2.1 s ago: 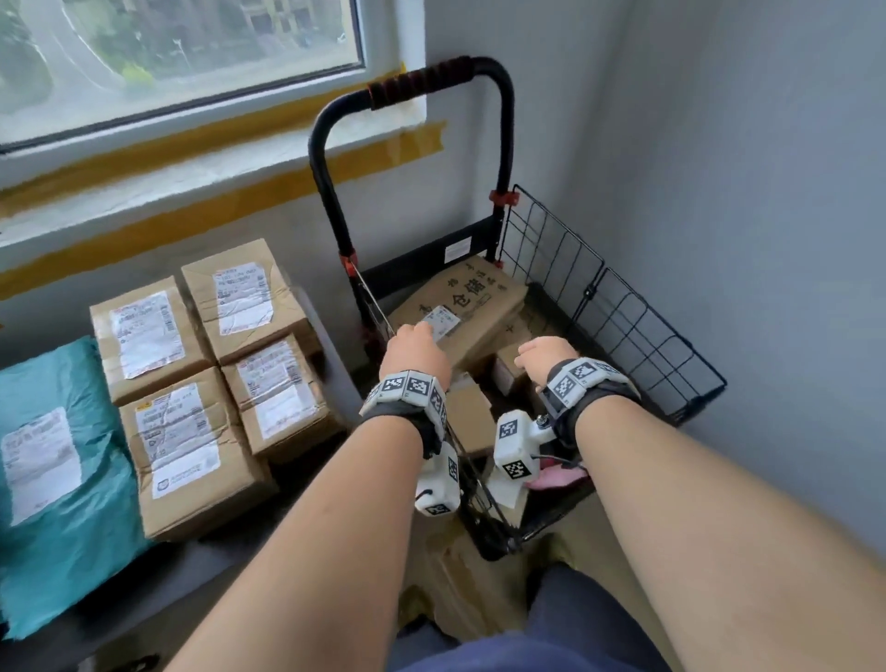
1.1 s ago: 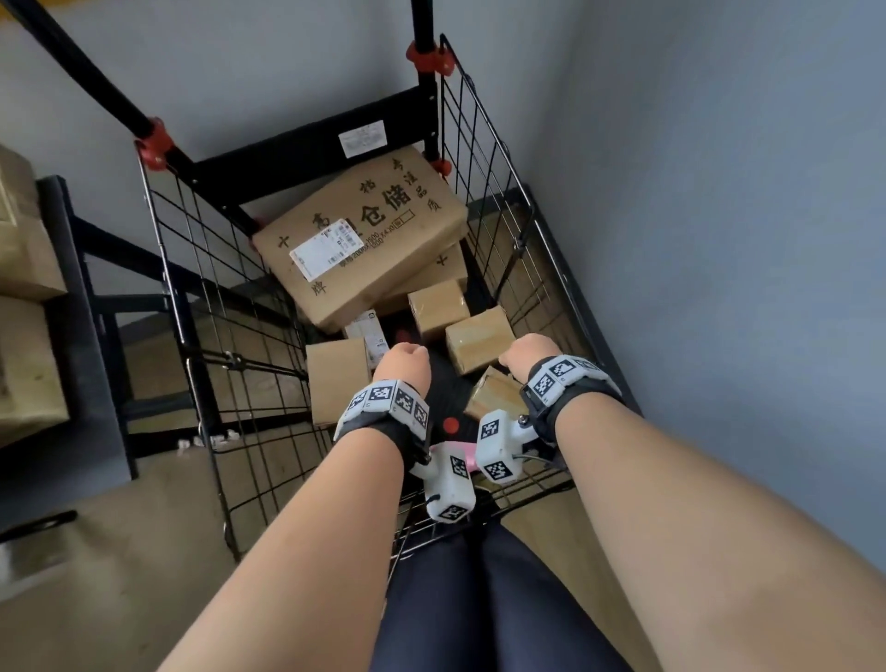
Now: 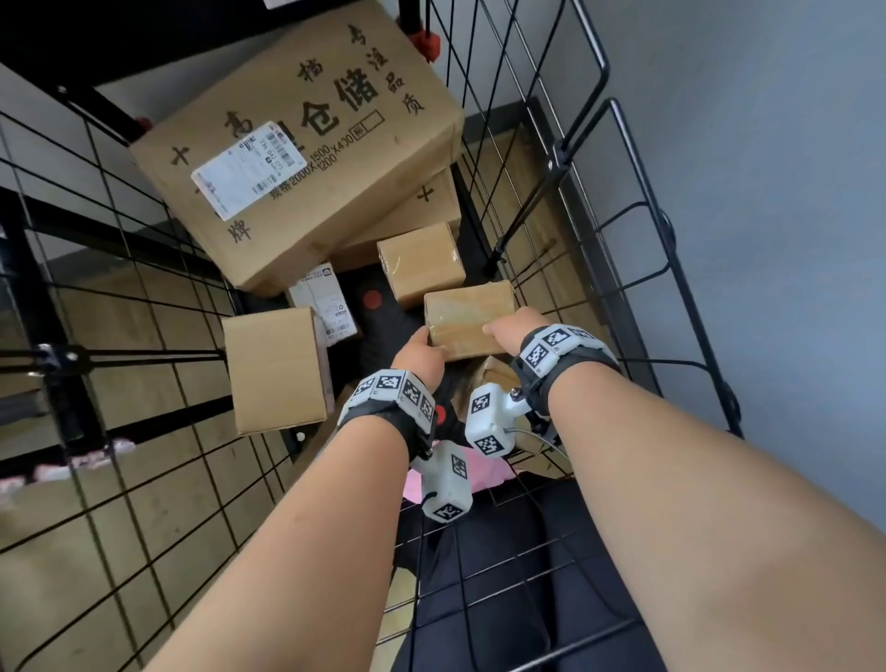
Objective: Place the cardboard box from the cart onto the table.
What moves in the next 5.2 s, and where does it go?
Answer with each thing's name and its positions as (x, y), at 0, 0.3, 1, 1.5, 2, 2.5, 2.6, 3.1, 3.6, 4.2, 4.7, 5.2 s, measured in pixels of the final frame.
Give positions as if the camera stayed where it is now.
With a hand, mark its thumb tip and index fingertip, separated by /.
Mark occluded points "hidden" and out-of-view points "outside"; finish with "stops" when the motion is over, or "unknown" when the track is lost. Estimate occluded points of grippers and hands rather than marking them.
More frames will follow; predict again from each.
taped cardboard box with white label: (469, 320) (450, 318) (383, 365) (134, 414) outside hidden hidden outside outside outside stops
left hand: (446, 355)/(448, 338) (405, 336)/(400, 339) (221, 380)/(268, 406) outside unknown
right hand: (494, 327)/(503, 334) (474, 306)/(493, 322) (365, 294)/(462, 339) outside unknown

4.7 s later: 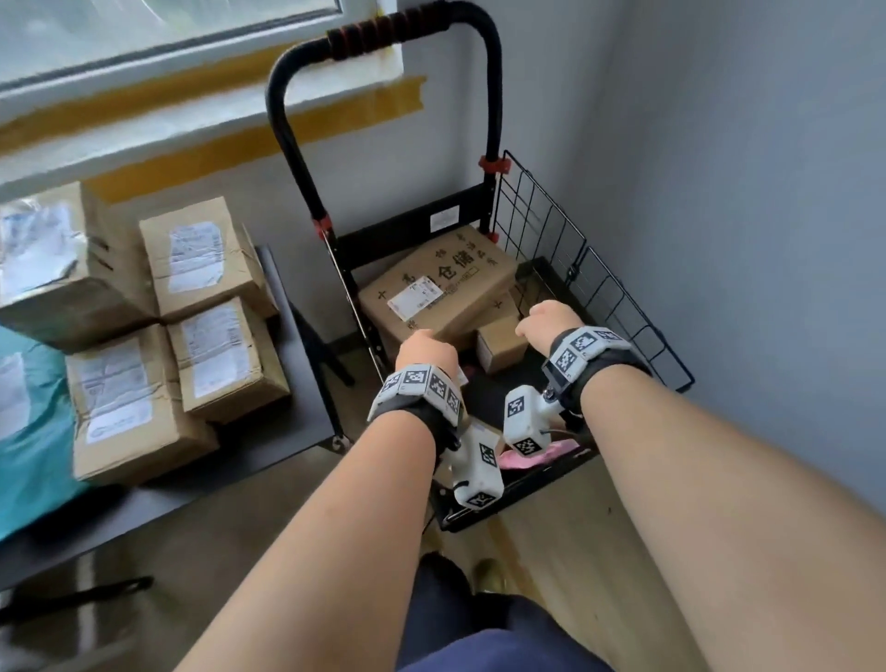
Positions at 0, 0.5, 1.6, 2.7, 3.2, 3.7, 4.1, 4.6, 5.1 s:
narrow cardboard box with white label: (457, 362) (457, 362) (438, 392) (455, 266) (384, 297) (330, 319) (336, 291) (325, 286) (311, 285)
left hand: (437, 350)/(436, 333) (443, 351)/(440, 360) (439, 418)/(426, 415) (457, 276)/(424, 300) (342, 306)/(356, 328) (285, 329)/(282, 329) (293, 293)/(287, 336) (313, 279)/(280, 287) (223, 235)/(243, 264)
right hand: (523, 325)/(529, 318) (501, 341)/(508, 344) (457, 400)/(465, 401) (484, 260)/(493, 270) (411, 247)/(421, 289) (342, 280)/(361, 306) (375, 266)/(383, 293) (296, 274)/(346, 281) (313, 261)/(315, 284)

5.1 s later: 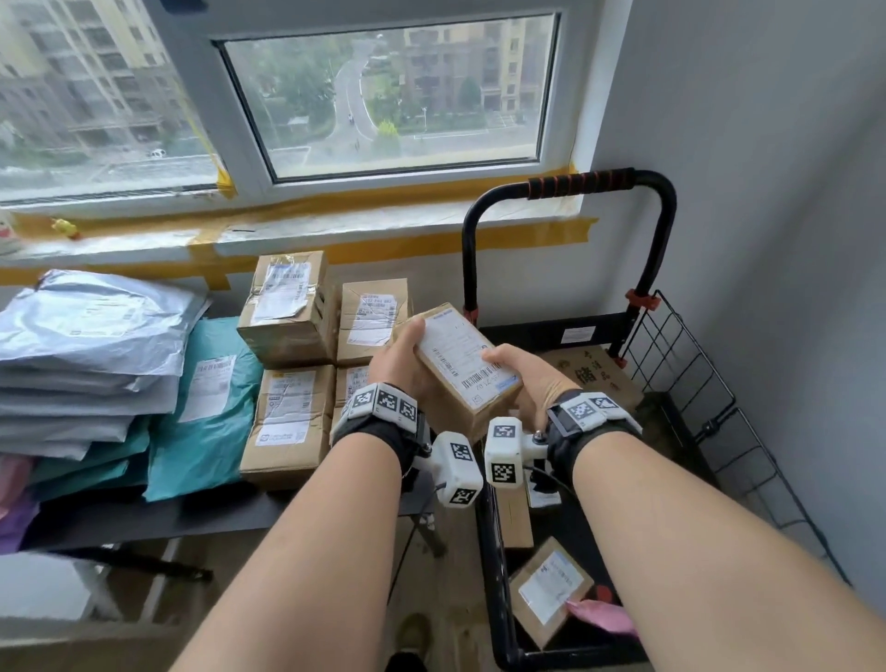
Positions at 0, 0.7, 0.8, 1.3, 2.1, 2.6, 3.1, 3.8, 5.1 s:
narrow cardboard box with white label: (460, 370) (442, 337) (431, 334) (385, 309) (364, 301) (355, 265) (358, 289) stops
left hand: (425, 322)/(424, 345) (402, 302)/(372, 311) (395, 312)/(376, 323) (343, 303)/(343, 316) (300, 295)/(300, 293) (359, 265)/(364, 249) (548, 348)/(557, 336) (614, 450)/(606, 445) (608, 480)/(591, 473)
right hand: (483, 359)/(476, 377) (443, 314)/(455, 328) (423, 308)/(448, 315) (373, 295)/(385, 296) (357, 289)/(356, 280) (433, 286)/(432, 295) (628, 383)/(630, 386) (681, 466)/(683, 477) (635, 482)/(638, 478)

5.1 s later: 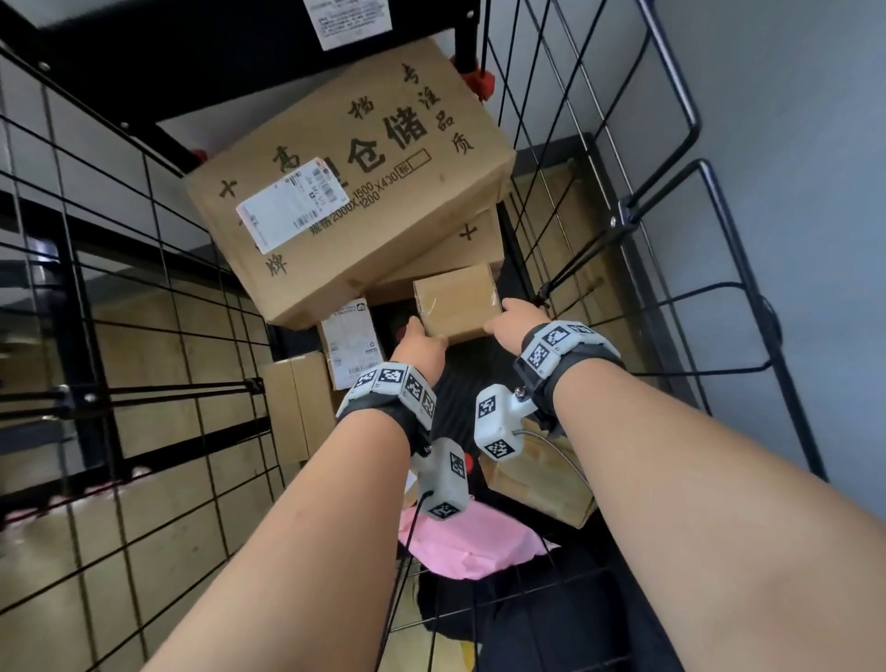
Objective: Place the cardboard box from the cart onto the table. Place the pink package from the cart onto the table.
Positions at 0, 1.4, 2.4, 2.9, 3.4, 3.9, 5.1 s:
small oblong cardboard box with white label: (457, 302) (201, 527) hidden hidden hidden hidden hidden
right hand: (493, 324)/(505, 309) (375, 276)/(430, 301) unknown

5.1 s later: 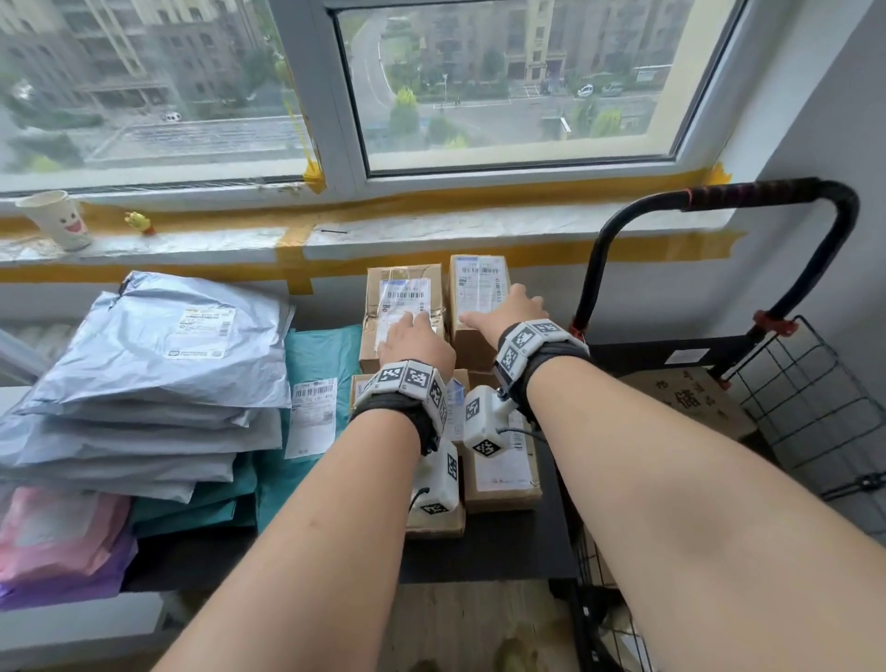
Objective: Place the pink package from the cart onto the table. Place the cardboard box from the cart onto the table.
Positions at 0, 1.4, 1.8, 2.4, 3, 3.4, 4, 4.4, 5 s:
narrow cardboard box with white label: (479, 302) (495, 303) (504, 291) (493, 286) stops
small oblong cardboard box with white label: (450, 395) (450, 395) (450, 395) (450, 395) (450, 395) (415, 413) (485, 409) (519, 345) (498, 333)
left hand: (433, 338)/(420, 309) (460, 313)/(464, 318) (462, 292)/(463, 278) (447, 308)/(463, 302) (410, 327)/(412, 287) (357, 413)/(346, 393) (433, 413)/(426, 411) (478, 339)/(463, 335) (456, 337)/(446, 328)
right hand: (463, 316)/(512, 298) (518, 274)/(524, 255) (540, 276)/(558, 275) (525, 275)/(538, 289) (512, 296)/(534, 295) (459, 365)/(476, 380) (538, 378)/(547, 397) (568, 325)/(587, 323) (542, 326)/(557, 315)

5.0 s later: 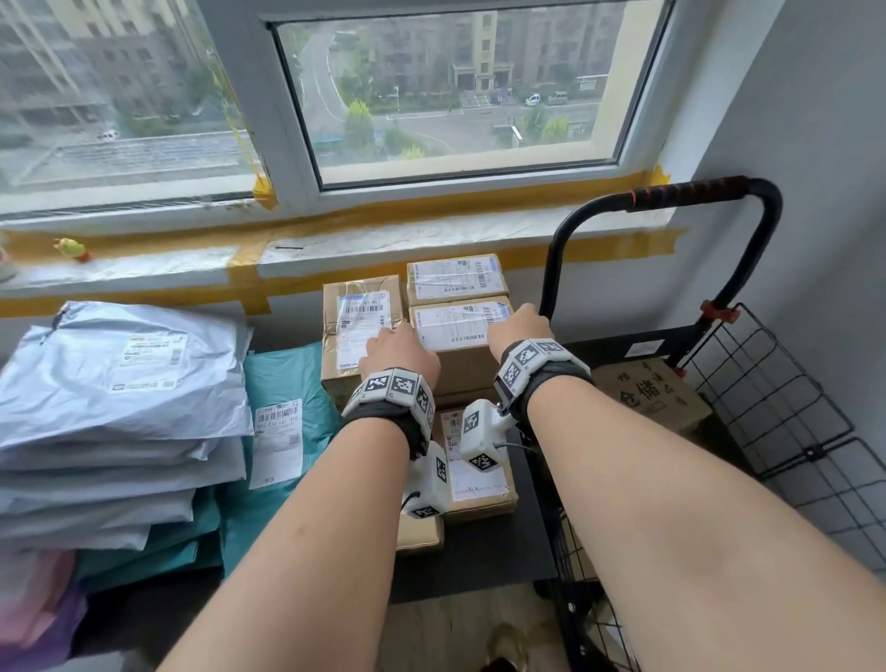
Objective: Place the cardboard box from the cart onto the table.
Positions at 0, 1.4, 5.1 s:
left hand: (420, 348)/(410, 340) (807, 567)/(788, 520) (753, 460)/(717, 481)
right hand: (504, 330)/(517, 319) outside/(883, 624) (802, 495)/(794, 499)

